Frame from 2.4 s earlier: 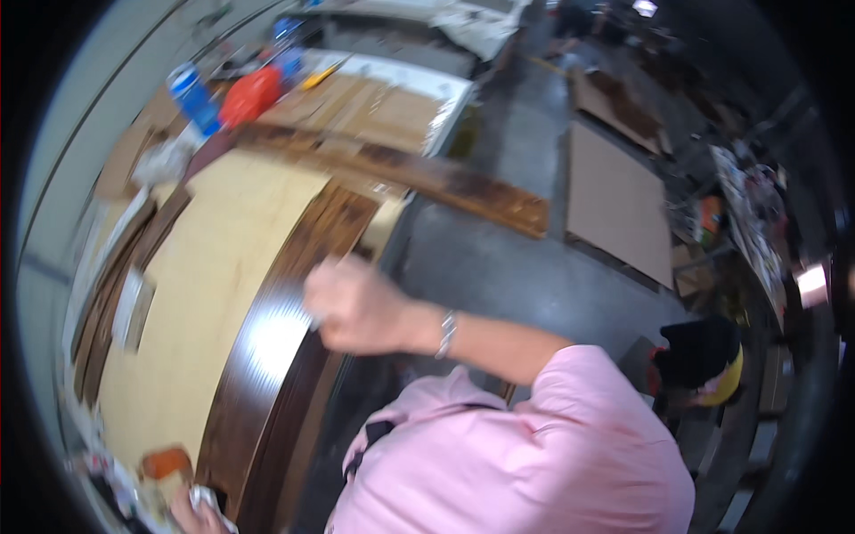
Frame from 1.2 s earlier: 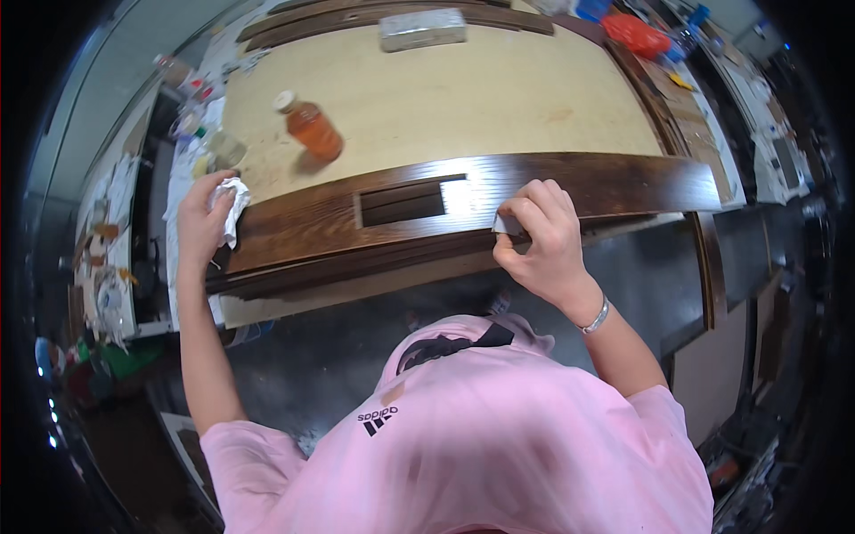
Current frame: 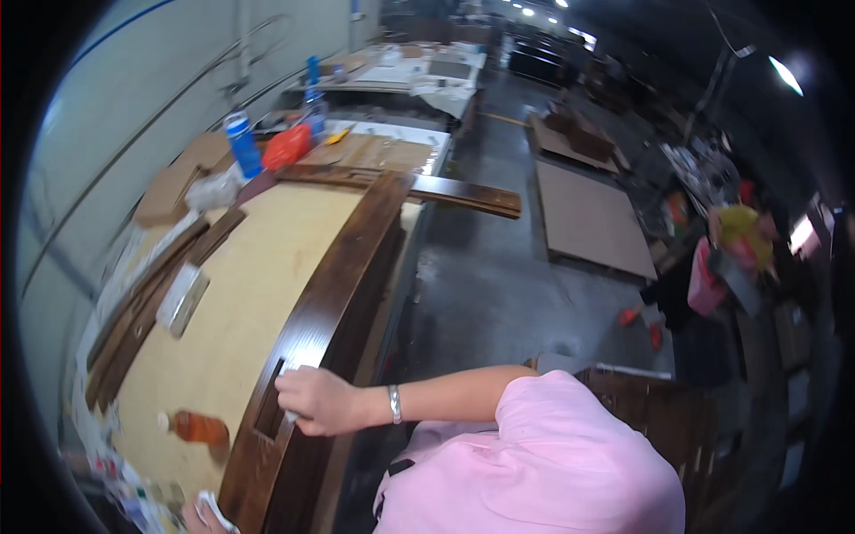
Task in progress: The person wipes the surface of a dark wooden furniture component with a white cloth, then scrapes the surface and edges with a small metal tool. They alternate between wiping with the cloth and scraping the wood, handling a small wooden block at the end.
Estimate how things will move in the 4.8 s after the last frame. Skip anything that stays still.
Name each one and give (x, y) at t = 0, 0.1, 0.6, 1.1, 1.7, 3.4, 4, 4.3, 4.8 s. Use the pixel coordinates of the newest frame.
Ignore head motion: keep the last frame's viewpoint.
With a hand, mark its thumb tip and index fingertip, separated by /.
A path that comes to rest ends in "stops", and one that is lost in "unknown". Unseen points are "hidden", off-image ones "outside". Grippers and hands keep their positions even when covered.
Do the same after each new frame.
white cloth: (214, 510) (200, 495) (209, 494) (220, 492) (225, 485) (207, 502) (291, 377) stops
small gray scraping piece: (293, 407) (319, 352) (346, 309) (301, 416) outside (389, 244) (317, 262) (313, 267) (319, 261)
left hand: (202, 506)/(197, 501) (203, 497)/(195, 493) (199, 499)/(194, 496) (216, 482)/(221, 477) (220, 477)/(226, 473) (203, 497)/(202, 487) (325, 381)/(321, 363) (326, 374)/(327, 354) (328, 368)/(326, 357)
right hand: (303, 418)/(303, 407) (327, 362)/(329, 349) (344, 314)/(352, 306) (296, 425)/(302, 417) outside (378, 253)/(379, 245) (313, 267)/(313, 261) stops

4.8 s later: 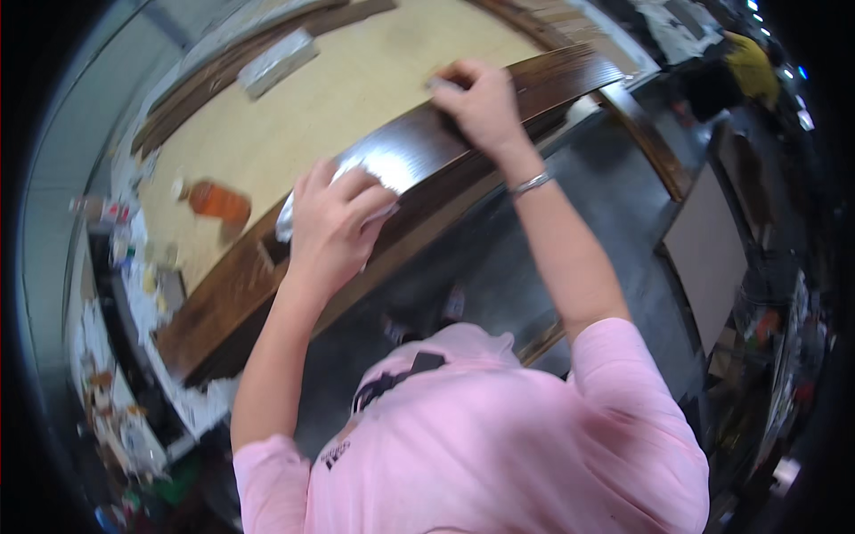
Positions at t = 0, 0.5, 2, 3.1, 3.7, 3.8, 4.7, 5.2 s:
white cloth: (334, 198) (336, 206) (342, 206) (203, 349) (207, 314) (170, 342) (229, 284) (226, 285)
small gray scraping piece: (442, 85) (415, 91) (404, 89) (456, 82) (454, 81) (449, 79) (520, 122) (428, 181)
left hand: (380, 215)/(385, 202) (357, 218)/(370, 200) (364, 205)/(366, 191) (203, 348)/(198, 329) (198, 319)/(190, 293) (163, 337)/(158, 323) (225, 273)/(220, 247) (224, 278)/(218, 251)
right hand: (428, 95)/(431, 84) (411, 97)/(418, 92) (400, 99)/(411, 94) (452, 82)/(455, 80) (450, 79)/(452, 75) (447, 79)/(450, 76) (510, 134)/(510, 125) (453, 176)/(442, 165)

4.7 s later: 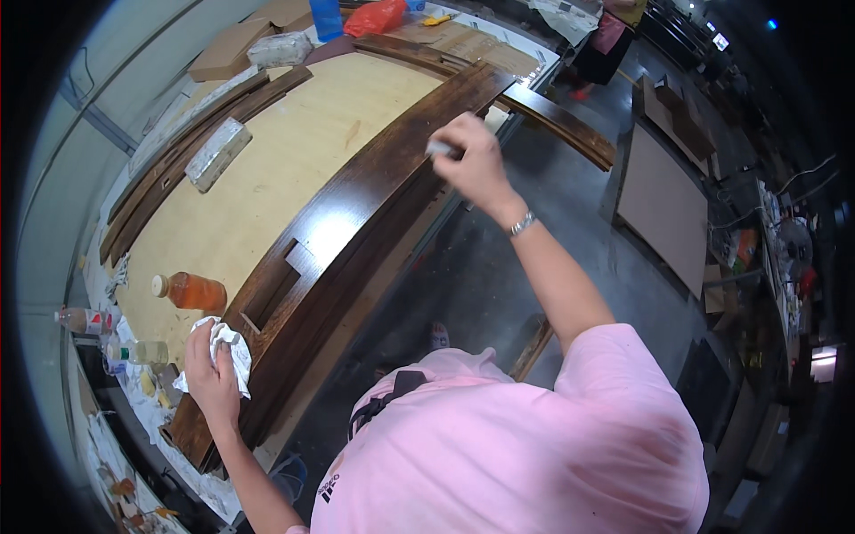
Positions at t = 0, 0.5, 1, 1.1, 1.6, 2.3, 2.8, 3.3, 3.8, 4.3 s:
white cloth: (224, 356) (222, 358) (225, 357) (226, 358) (364, 174) (407, 114) (381, 135) (433, 113) (397, 138) (392, 143)
small gray scraping piece: (440, 150) (374, 224) (409, 175) (448, 138) (472, 68) hidden hidden (449, 65) (489, 72) (472, 72)
left hand: (219, 347)/(209, 324) (218, 352)/(209, 328) (220, 352)/(209, 327) (220, 353)/(208, 326) (376, 191)/(370, 154) (452, 115)/(437, 104) (417, 132)/(403, 127) (467, 124)/(449, 93) (393, 140)/(382, 118) (388, 141)/(374, 125)
right hand: (434, 163)/(432, 155) (395, 214)/(382, 207) (416, 177)/(409, 168) (451, 143)/(447, 133) (466, 74)/(460, 68) (445, 58)/(439, 57) (428, 61)/(416, 55) (451, 61)/(443, 63) (491, 73)/(483, 67) (468, 78)/(468, 75)

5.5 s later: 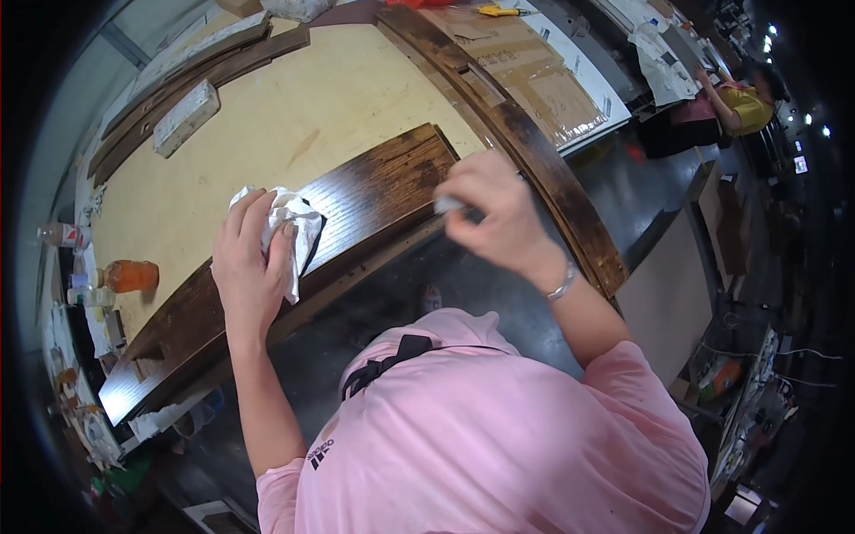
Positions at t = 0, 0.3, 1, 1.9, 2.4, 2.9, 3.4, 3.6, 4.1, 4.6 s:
white cloth: (287, 232) (289, 228) (274, 236) (202, 253) (153, 373) (120, 407) (133, 336) (147, 293) (204, 265) (201, 272)
dark wooden plank with rectangular cutout: (195, 304) (195, 304) (195, 304) (202, 318) (203, 314) (201, 319) (271, 231) (298, 184) (577, 111) (517, 131)
small gray scraping piece: (449, 204) (508, 165) (105, 348) hidden hidden hidden hidden hidden hidden hidden
left hand: (282, 228)/(270, 198) (284, 226)/(270, 197) (117, 368)/(99, 352) (112, 319)/(97, 291) (160, 389)/(150, 371) (122, 425)/(110, 420) (111, 333)/(108, 320) (142, 305)/(139, 288) (182, 277)/(184, 265) (185, 287)/(186, 277)
right hand: (466, 201)/(460, 190) (506, 172)/(504, 154) (301, 248)/(271, 199) (214, 277)/(209, 249) (245, 343)/(180, 288) (238, 336)/(183, 308) (173, 328)/(161, 322) (198, 235)/(188, 224) (571, 95)/(579, 100) (516, 107)/(525, 112)

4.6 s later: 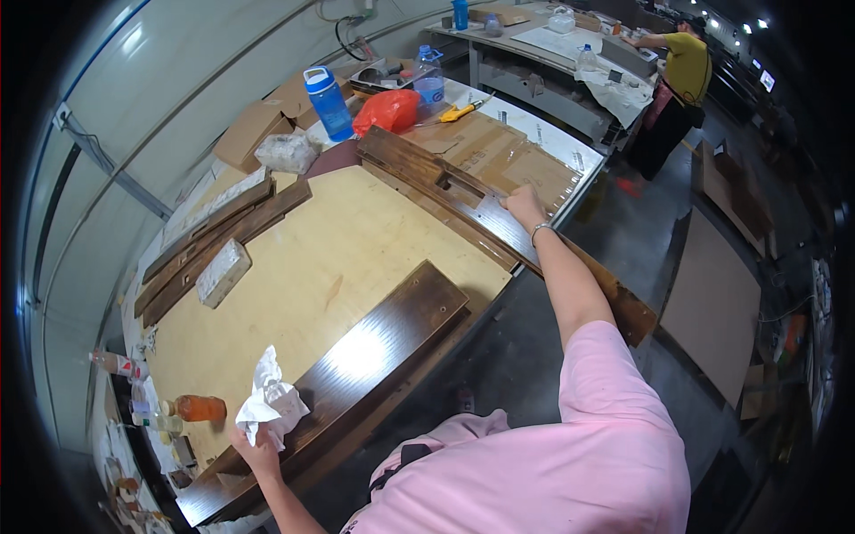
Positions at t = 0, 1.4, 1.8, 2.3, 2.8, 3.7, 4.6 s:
white cloth: (270, 402) (205, 498) outside (202, 483) (215, 483) (211, 444) (207, 474)
dark wooden plank with rectangular cutout: (508, 223) (458, 218) stops
left hand: (257, 414)/(257, 407) (189, 517)/(183, 491) outside (203, 511)/(196, 507) (217, 479)/(196, 471) (206, 455)/(189, 440) (176, 490)/(166, 476)
right hand: (500, 202)/(510, 203) (292, 431)/(265, 399) (244, 520)/(197, 484) (207, 488)/(193, 474) (220, 491)/(211, 477) (215, 483)/(207, 465) (213, 480)/(202, 478)

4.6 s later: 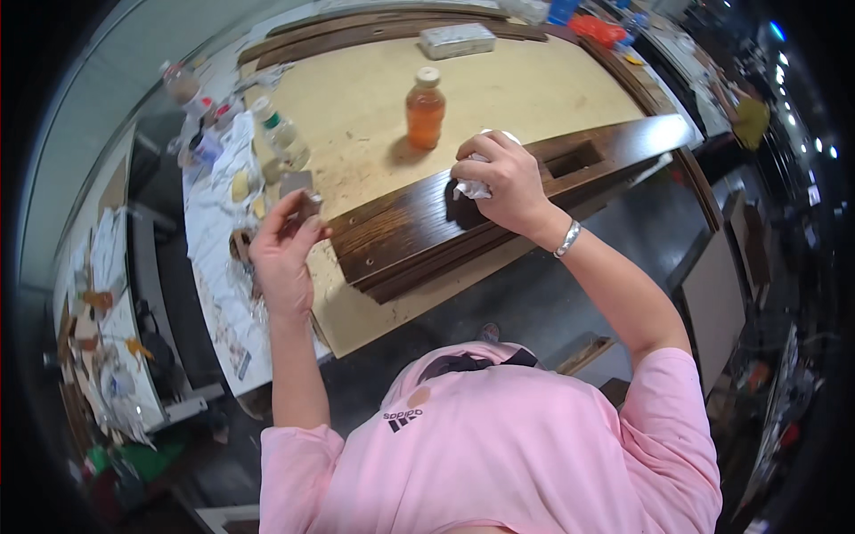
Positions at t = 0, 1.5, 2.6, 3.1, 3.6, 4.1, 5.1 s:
white cloth: (481, 166) (458, 188) (410, 284) (285, 237) (298, 330) (299, 312) (361, 299)
small gray scraping piece: (309, 206) (322, 243) (411, 192) (442, 165) (367, 198) (395, 185) (442, 166)
left hand: (309, 222)/(295, 194) (316, 254)/(311, 234) (380, 291)/(361, 250) (288, 236)/(285, 218) (277, 312)/(274, 298) (277, 301)/(278, 286) (354, 299)/(361, 282)
right hand: (467, 185)/(456, 173) (443, 190)/(452, 181) (429, 200)/(410, 170) (443, 171)/(440, 163) (368, 206)/(364, 188) (372, 209)/(379, 209) (455, 178)/(460, 171)

